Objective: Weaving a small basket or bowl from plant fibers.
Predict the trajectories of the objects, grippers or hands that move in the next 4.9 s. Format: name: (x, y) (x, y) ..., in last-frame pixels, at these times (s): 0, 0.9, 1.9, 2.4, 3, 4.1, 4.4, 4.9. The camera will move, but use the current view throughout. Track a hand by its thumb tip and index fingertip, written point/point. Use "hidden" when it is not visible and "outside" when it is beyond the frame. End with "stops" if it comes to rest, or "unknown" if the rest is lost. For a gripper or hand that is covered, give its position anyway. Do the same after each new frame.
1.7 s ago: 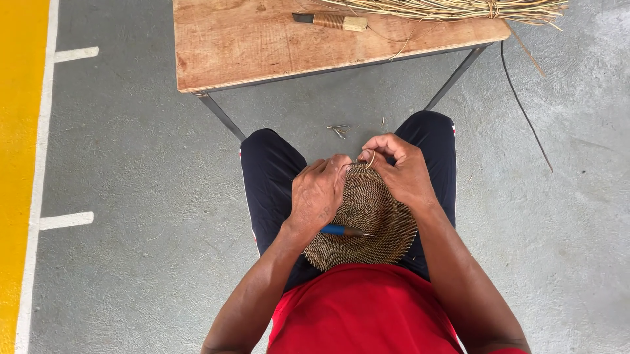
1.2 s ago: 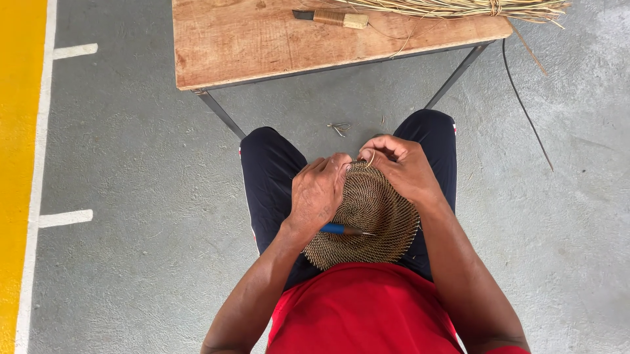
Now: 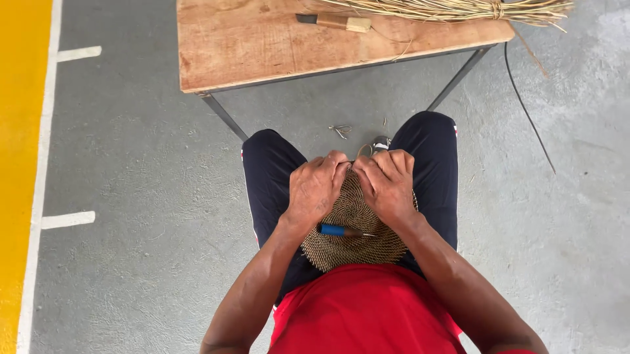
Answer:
round woven basket: (356, 216) (357, 216) (364, 181) (358, 197) (339, 190) (332, 203) (331, 208) (338, 203)
wooden-handled knife: (334, 22) (334, 22) (334, 22) (334, 22) (334, 22) (334, 22) (334, 22) (319, 32)
tied bundle of plant fibers: (458, 9) (458, 9) (458, 9) (458, 9) (458, 9) (423, 3) (388, 10) (388, 10)
thin fiber weaving strand: (363, 149) (356, 178) (352, 188) stops
left hand: (347, 163)/(339, 164) (345, 165)/(339, 164) (341, 180)/(332, 160) (361, 163)/(357, 138) (302, 173)/(285, 152) (286, 172)/(286, 162) (291, 168)/(292, 158) (304, 157)/(305, 149)
right hand: (355, 169)/(358, 164) (363, 196)/(359, 191) (420, 168)/(420, 162) (411, 176)/(412, 169) (392, 217)/(401, 210) (414, 45)/(414, 40) (331, 177)/(324, 169) (318, 45)/(317, 25)

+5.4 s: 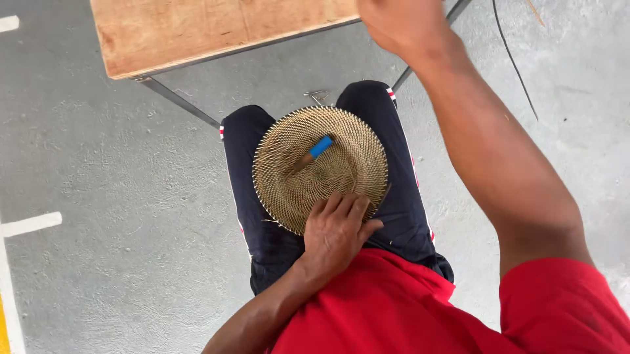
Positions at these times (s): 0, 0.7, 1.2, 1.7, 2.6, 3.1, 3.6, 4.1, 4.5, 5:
round woven basket: (320, 171) (332, 159) (331, 160) (332, 162) stops
wooden-handled knife: (350, 84) (392, 211) (393, 209) (394, 206) (407, 196) (425, 197) (389, 215) (389, 212) (390, 209) (395, 199)
left hand: (379, 223)/(365, 201) (378, 209)/(372, 198) (375, 211)/(370, 200) stops
right hand: (381, 1)/(383, 9) (384, 210)/(400, 175) (382, 212)/(399, 180) (387, 209)/(397, 177) (398, 203)/(395, 179) (421, 198)/(433, 170) (380, 216)/(398, 182) (380, 212)/(395, 182) (383, 210)/(396, 180) (389, 203)/(394, 180)

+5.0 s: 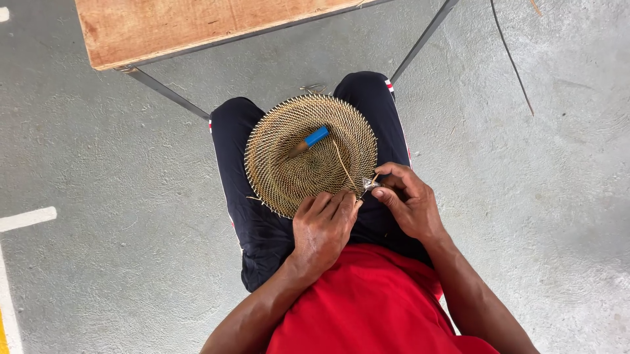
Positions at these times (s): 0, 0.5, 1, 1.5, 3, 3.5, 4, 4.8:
wooden-handled knife: (383, 187) (468, 151) (374, 205) (372, 204) (378, 198) (378, 202) (387, 193) (400, 182)
right hand: (374, 193)/(379, 169) (461, 151)/(467, 139) (365, 209)/(378, 183) (363, 207)/(375, 180) (370, 203)/(378, 185) (370, 208)/(375, 188) (381, 196)/(380, 181) (394, 188)/(393, 176)

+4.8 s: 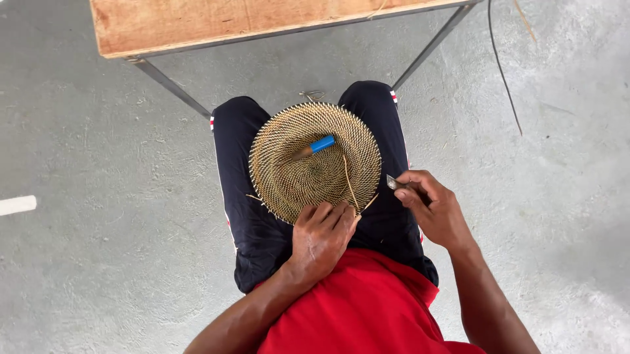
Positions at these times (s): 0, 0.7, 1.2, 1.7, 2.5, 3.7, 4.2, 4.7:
round woven basket: (315, 165) (315, 166) (318, 167) (319, 165) (323, 175) (351, 203) stops
wooden-handled knife: (405, 189) (390, 201) (379, 83) outside outside stops
thin fiber weaving strand: (348, 182) (348, 182) (348, 182) (348, 182) (348, 182) (348, 182) (361, 161) (367, 147)
left hand: (355, 220)/(351, 210) (359, 221)/(353, 211) (360, 225)/(355, 215) (361, 223)/(356, 213) (368, 221)/(356, 201) (357, 148)/(355, 129) (360, 156)/(352, 156) (363, 148)/(350, 150)
right hand: (396, 194)/(395, 183) (383, 207)/(380, 192) (375, 94)/(374, 67) outside (382, 185)/(382, 167) (374, 148)/(378, 136) (369, 149)/(373, 145) (370, 147)/(374, 143)

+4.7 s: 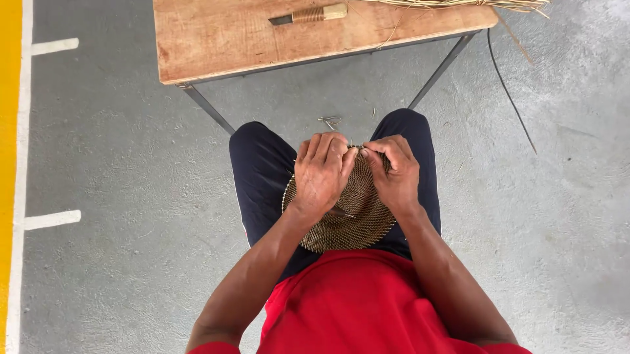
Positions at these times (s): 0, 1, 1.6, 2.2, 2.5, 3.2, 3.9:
thin fiber weaving strand: (357, 146) (368, 126) (366, 130) (361, 137) stops
left hand: (355, 149)/(343, 149) (342, 145)/(343, 143) (342, 143)/(339, 141) (343, 146)/(342, 137) (343, 146)/(342, 138) (343, 147)/(340, 143) (341, 148)/(338, 146)
right hand: (363, 151)/(367, 148) (367, 126)/(370, 129) (361, 129)/(362, 121) (357, 137)/(354, 133) (362, 131)/(361, 126) (359, 138)/(360, 135) (360, 130)/(359, 126)

